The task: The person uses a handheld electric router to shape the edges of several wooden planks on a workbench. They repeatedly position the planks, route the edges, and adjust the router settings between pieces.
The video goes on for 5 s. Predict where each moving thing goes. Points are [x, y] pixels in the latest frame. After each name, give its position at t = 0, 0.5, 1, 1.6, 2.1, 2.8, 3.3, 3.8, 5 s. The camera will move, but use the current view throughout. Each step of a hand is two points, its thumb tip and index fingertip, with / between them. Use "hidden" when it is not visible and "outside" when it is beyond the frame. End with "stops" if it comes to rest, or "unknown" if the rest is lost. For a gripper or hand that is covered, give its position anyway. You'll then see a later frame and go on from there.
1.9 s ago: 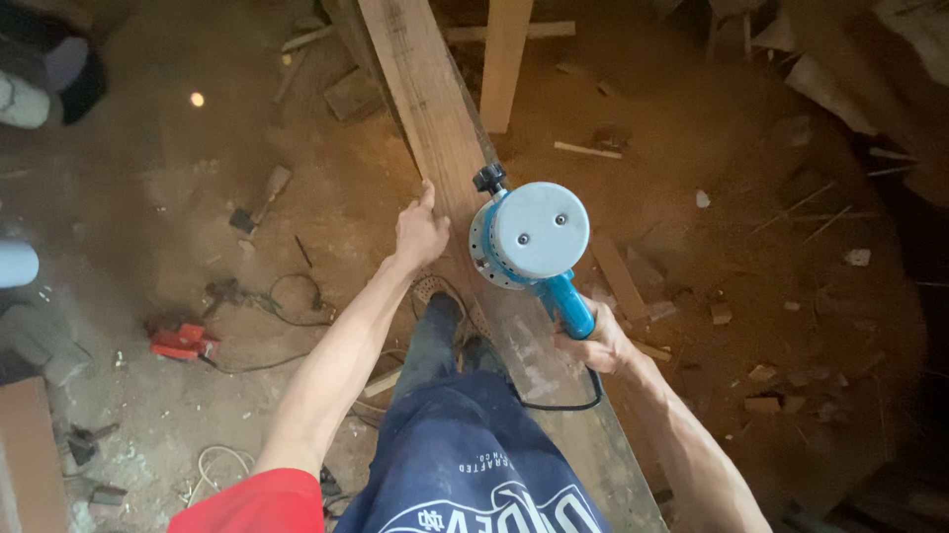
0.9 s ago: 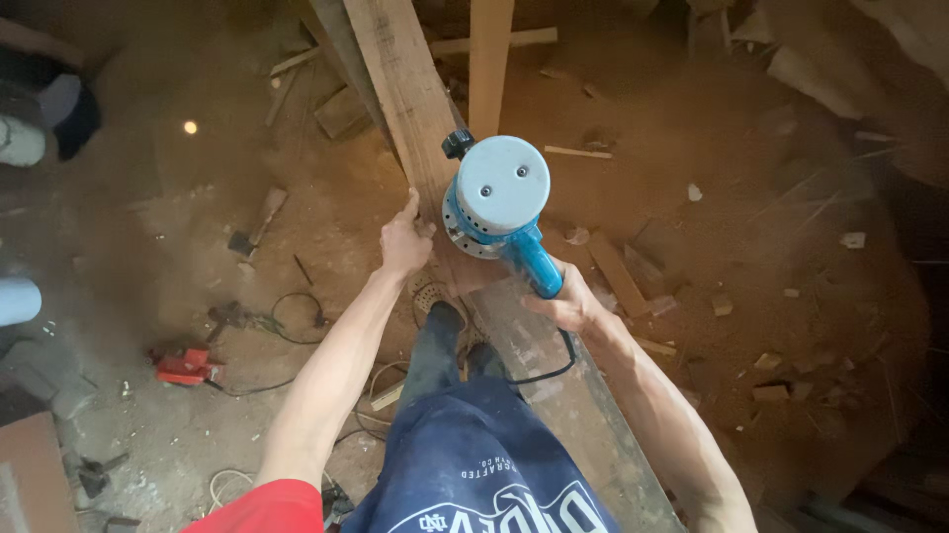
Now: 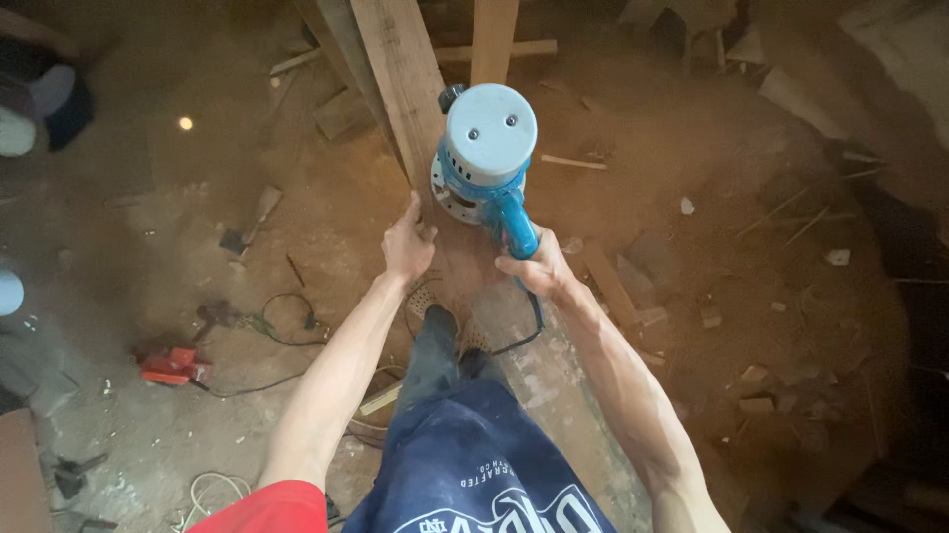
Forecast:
blue electric router: [486, 160] [481, 149] [475, 121] [465, 103] [449, 70] [423, 4] outside outside outside
grooved wooden plank: [418, 111] [413, 95] [408, 93] [411, 109] [416, 135] [421, 158] [426, 166] [422, 175] [428, 188]
left hand: [432, 228]/[413, 190] [430, 212]/[411, 200] [440, 220]/[415, 208] [414, 170]/[395, 161] [424, 188]/[398, 180] [433, 214]/[403, 205] [432, 226]/[405, 219] [431, 232]/[403, 222] [438, 245]/[414, 237]
right hand: [499, 263]/[507, 247] [491, 255]/[499, 238] [482, 228]/[490, 211] [472, 210]/[481, 194] [460, 183]/[469, 167] [437, 125]/[444, 109] [413, 74]/[420, 60] [392, 36]/[398, 20] [372, 10]/outside

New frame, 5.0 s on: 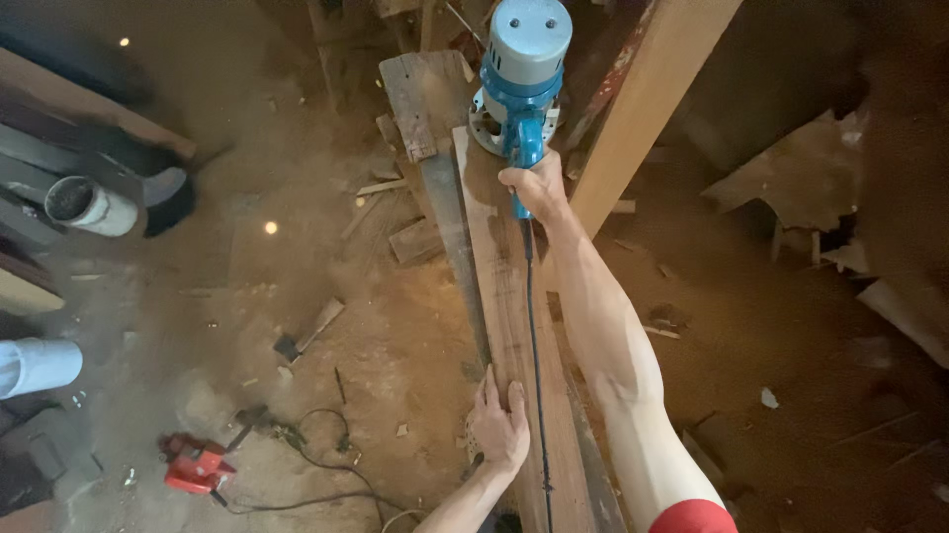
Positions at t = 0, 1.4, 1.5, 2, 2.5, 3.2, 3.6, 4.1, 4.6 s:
blue electric router: [522, 86] [597, 424] [598, 432] [604, 452] [588, 442] [593, 384] [711, 434] [751, 474] [729, 454]
grooved wooden plank: [513, 326] [525, 329] [526, 331] [524, 324] [520, 316] [524, 296] [542, 299] [512, 316] [506, 311]
left hand: [514, 386]/[489, 369] [512, 378]/[495, 357] [527, 387]/[497, 373] [537, 419]/[484, 358] [521, 405]/[484, 358] [498, 389]/[496, 360] [601, 440]/[527, 389] [506, 482]/[495, 406] [458, 471]/[443, 398]
right hand: [504, 175]/[514, 165] outside/[600, 528] outside outside outside [582, 482]/[601, 448] outside/[724, 501] outside outside/[731, 518]

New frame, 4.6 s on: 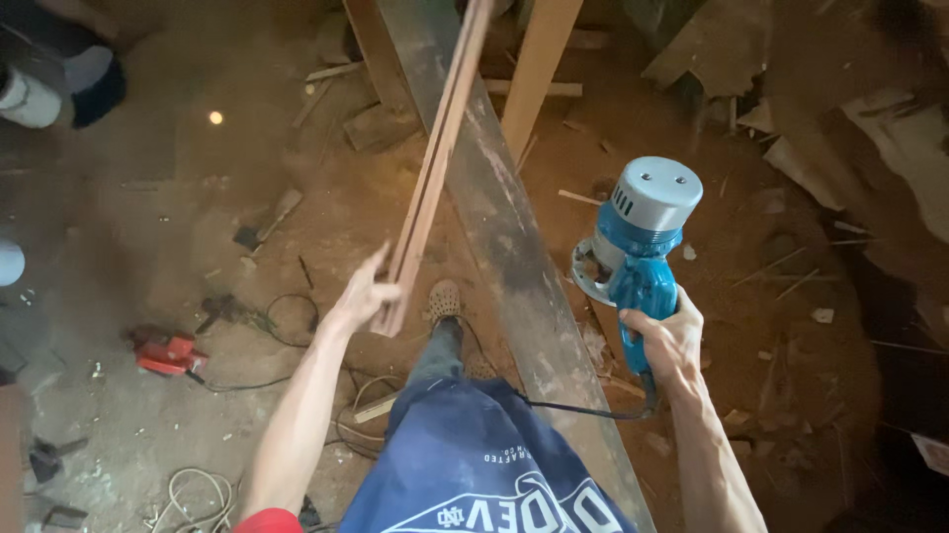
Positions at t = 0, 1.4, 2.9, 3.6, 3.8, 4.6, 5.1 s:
blue electric router: [641, 237] [683, 255] outside [457, 11] [484, 48] [514, 119] [536, 178]
grooved wooden plank: [442, 145] [434, 163] [443, 179] [451, 156] [462, 164] stops
left hand: [406, 298]/[387, 241] [497, 221]/[439, 172] [410, 173]/[414, 180] [414, 137]/[419, 145] [427, 145]/[417, 136] [450, 189]/[437, 178] [450, 181]/[426, 166]
right hand: [624, 312]/[640, 291] [650, 340]/[668, 319] [443, 57]/[453, 46] [463, 105]/[470, 89] [482, 146]/[490, 130] [507, 211]/[515, 194] [526, 277]/[536, 261]

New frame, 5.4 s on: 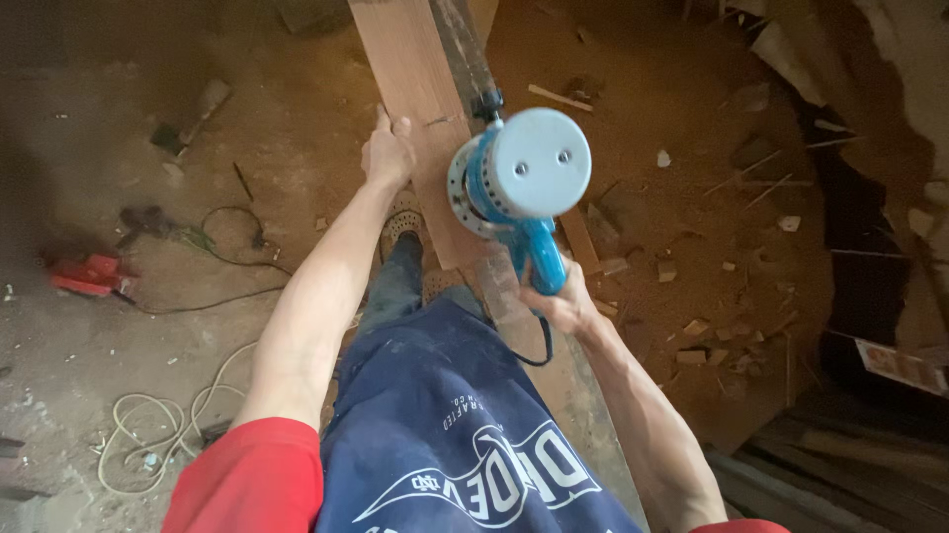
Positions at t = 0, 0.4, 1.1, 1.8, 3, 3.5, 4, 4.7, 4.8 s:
blue electric router: [525, 181] [537, 230] [512, 227] [494, 167] [476, 82] [473, 84] [472, 104] outside outside
grooved wooden plank: [421, 92] [416, 90] [410, 79] [408, 80] [393, 42] [390, 36] [389, 40] [401, 69] [400, 67]
left hand: [403, 120]/[377, 105] [400, 120]/[375, 105] [397, 120]/[369, 103] [393, 115]/[369, 100] [394, 113]/[374, 98] [395, 122]/[375, 107] [394, 134]/[376, 119] [419, 168]/[392, 149] [417, 162]/[389, 141]
right hand: [521, 295]/[529, 283] [548, 333]/[556, 319] [542, 326]/[549, 313] [515, 282]/[524, 265] [493, 209]/[496, 186] [491, 205]/[487, 170] [462, 206]/[473, 192] [442, 105]/[453, 92] [438, 111]/[448, 92]

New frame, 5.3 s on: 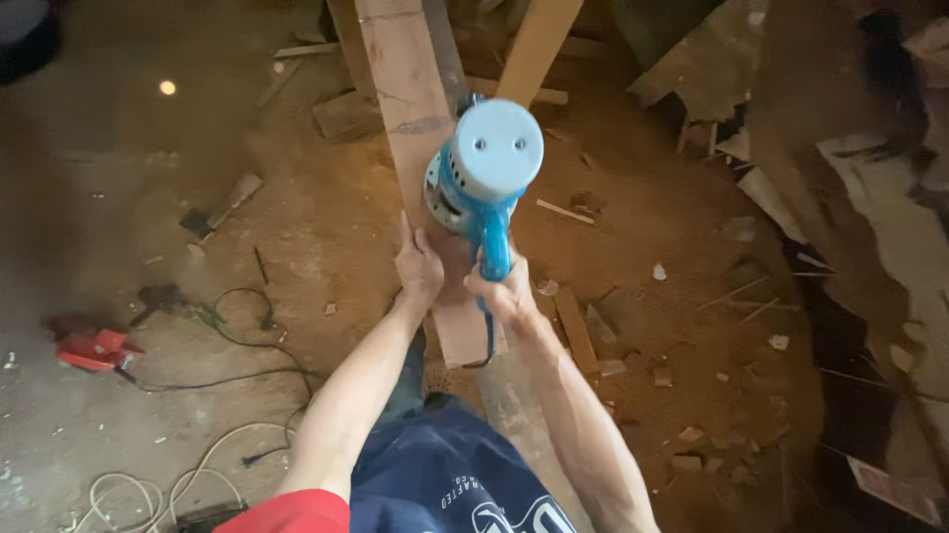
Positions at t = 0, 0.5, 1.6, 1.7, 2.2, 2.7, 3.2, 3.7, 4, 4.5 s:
blue electric router: [486, 173] [478, 139] [491, 224] [489, 218] [448, 85] [430, 6] outside outside outside outside
grooved wooden plank: [423, 155] [423, 154] [411, 128] [412, 136] [411, 153] [414, 158] [416, 173] [419, 183] stops
left hand: [421, 229]/[402, 208] [425, 230]/[404, 210] [395, 160]/[385, 143] [391, 151]/[380, 138] [405, 166]/[376, 156] [432, 173]/[394, 156] [437, 198]/[386, 173] [438, 211]/[390, 190] [437, 212]/[387, 190] [442, 211]/[406, 196]
right hand: [470, 282]/[480, 261] [462, 246]/[472, 229] [493, 320]/[501, 308] [494, 316]/[502, 303] [462, 197]/[468, 176] [430, 130]/[437, 110] [407, 77]/[413, 63] [396, 54]/[399, 34] [390, 46]/[392, 19] [382, 31]/[388, 12]

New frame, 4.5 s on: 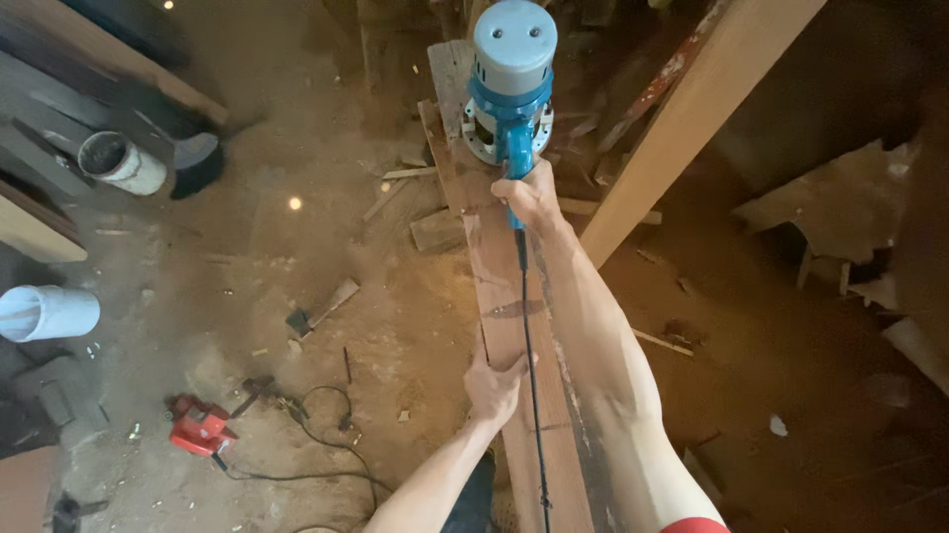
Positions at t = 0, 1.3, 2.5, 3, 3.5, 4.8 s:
blue electric router: [512, 84] [560, 279] [568, 288] [604, 369] [600, 377] [588, 374]
grooved wooden plank: [515, 323] [529, 335] [519, 283] [525, 290] [525, 289] [510, 237]
left hand: [535, 352]/[499, 328] [504, 304]/[493, 283] [500, 291]/[489, 281] [534, 345]/[488, 307] [542, 359]/[487, 310] [500, 304]/[486, 290]
right hand: [497, 187]/[504, 171] [551, 340]/[561, 329] [563, 383]/[572, 366] [591, 481]/[597, 466] [595, 494]/[602, 481] [593, 483]/[596, 470]

